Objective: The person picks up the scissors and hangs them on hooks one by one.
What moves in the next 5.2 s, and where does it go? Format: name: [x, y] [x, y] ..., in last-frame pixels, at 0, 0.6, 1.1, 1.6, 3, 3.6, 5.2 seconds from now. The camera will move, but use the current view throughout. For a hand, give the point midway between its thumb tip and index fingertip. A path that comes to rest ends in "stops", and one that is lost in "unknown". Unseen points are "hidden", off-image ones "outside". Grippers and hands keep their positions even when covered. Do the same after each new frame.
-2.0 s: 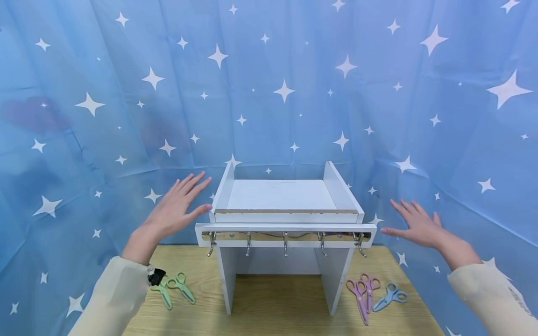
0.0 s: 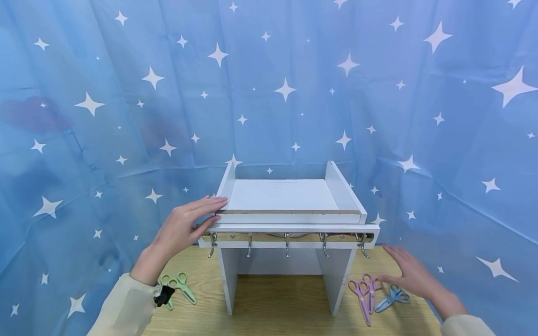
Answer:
blue scissors: [392, 299] [392, 299] [392, 299] [391, 298] hidden [399, 286] [407, 254]
right hand: [387, 262] [400, 269] [403, 289] [399, 305] unknown

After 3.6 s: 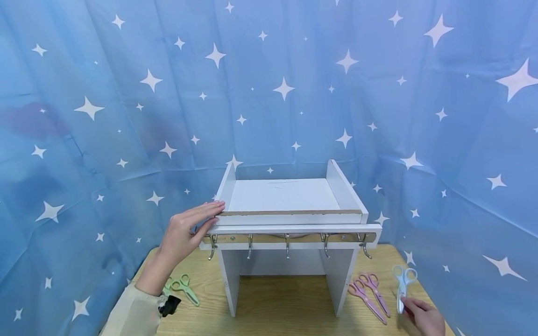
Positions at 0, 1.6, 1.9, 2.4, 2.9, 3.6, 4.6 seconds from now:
blue scissors: [403, 286] [411, 255] [405, 261] [377, 274] [364, 275] [361, 275] [361, 271]
right hand: [406, 301] [417, 274] [412, 282] [386, 294] [375, 293] [372, 293] [371, 282]

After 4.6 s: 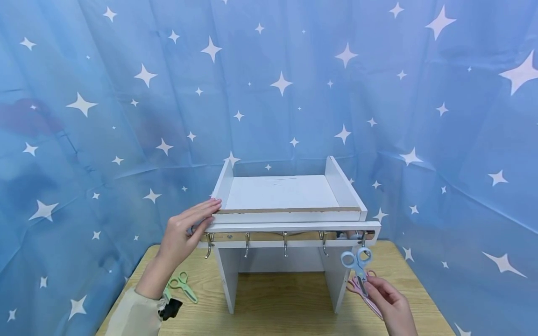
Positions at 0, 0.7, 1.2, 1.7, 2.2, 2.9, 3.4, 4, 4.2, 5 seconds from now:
pink scissors: [371, 282] [371, 282] [371, 282] [371, 282] [371, 282] [371, 282] [374, 285] [374, 287] [373, 286] [383, 267]
right hand: [370, 280] [372, 276] [378, 275] [385, 280] [392, 294] [394, 300] [391, 303] [391, 305] [391, 305] [394, 281]

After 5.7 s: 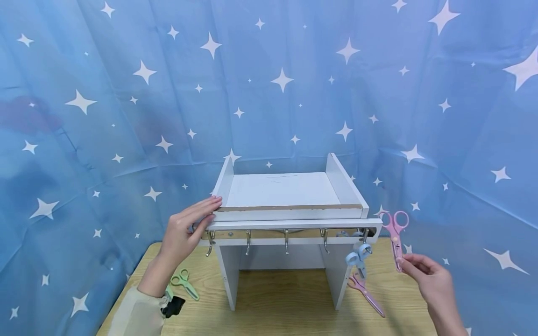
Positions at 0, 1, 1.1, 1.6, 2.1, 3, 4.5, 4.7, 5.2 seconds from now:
pink scissors: [396, 238] [396, 245] [391, 247] [359, 261] [332, 270] [328, 274] [323, 263] stops
right hand: [405, 259] [407, 270] [403, 273] [377, 287] [354, 295] [345, 294] [360, 307] [367, 304] [379, 292]

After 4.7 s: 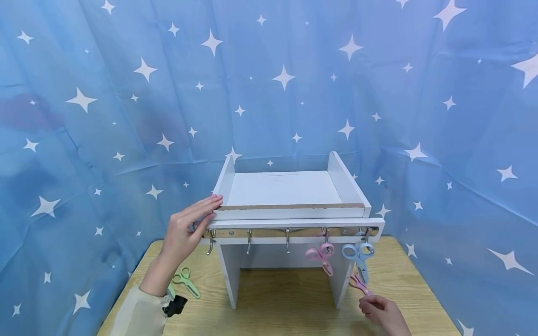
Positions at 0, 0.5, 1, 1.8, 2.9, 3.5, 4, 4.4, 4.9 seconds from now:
pink scissors: [363, 288] [363, 288] [363, 288] [367, 290] [377, 284] [390, 252] [408, 231] [412, 230] [389, 239]
right hand: [368, 303] [381, 291] [387, 299] [387, 306] [393, 297] [403, 269] [421, 251] [425, 250] [403, 261]

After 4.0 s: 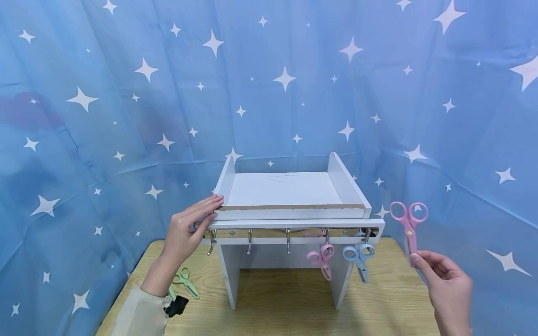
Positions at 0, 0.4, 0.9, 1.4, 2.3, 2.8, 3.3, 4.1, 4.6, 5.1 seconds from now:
pink scissors: [410, 231] [415, 230] [391, 238] [346, 251] [299, 269] [296, 270] [296, 271] [285, 263] stops
right hand: [420, 252] [425, 251] [403, 261] [364, 274] [325, 288] [322, 289] [321, 290] [327, 288] [351, 250] [365, 210]

